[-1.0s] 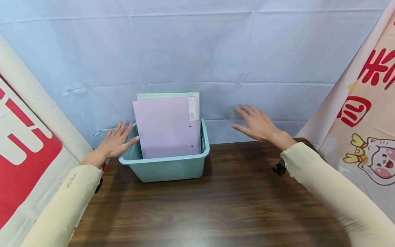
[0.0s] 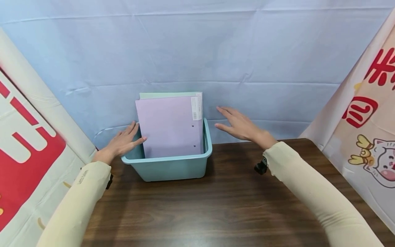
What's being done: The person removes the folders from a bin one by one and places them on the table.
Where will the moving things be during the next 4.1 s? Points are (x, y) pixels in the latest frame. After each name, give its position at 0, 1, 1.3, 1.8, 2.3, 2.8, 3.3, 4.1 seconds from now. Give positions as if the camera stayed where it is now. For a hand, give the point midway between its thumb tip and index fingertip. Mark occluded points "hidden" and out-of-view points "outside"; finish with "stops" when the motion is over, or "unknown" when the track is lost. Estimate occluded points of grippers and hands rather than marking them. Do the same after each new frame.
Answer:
right hand: (220, 117) (210, 117) (207, 116) (203, 117) (197, 117) (191, 120) (193, 120) (198, 116)

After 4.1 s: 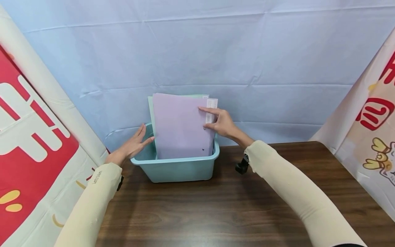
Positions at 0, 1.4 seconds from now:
purple folder: (185, 128) (193, 106)
right hand: (206, 118) (221, 98)

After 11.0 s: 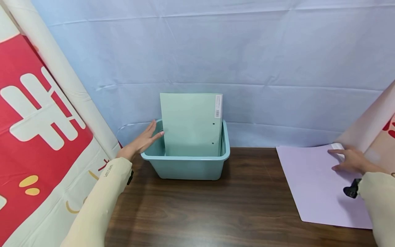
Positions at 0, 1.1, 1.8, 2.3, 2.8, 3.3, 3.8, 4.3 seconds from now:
right hand: (335, 161) (329, 166) (335, 166) (336, 164) (330, 158) (322, 155) (309, 149) (298, 146)

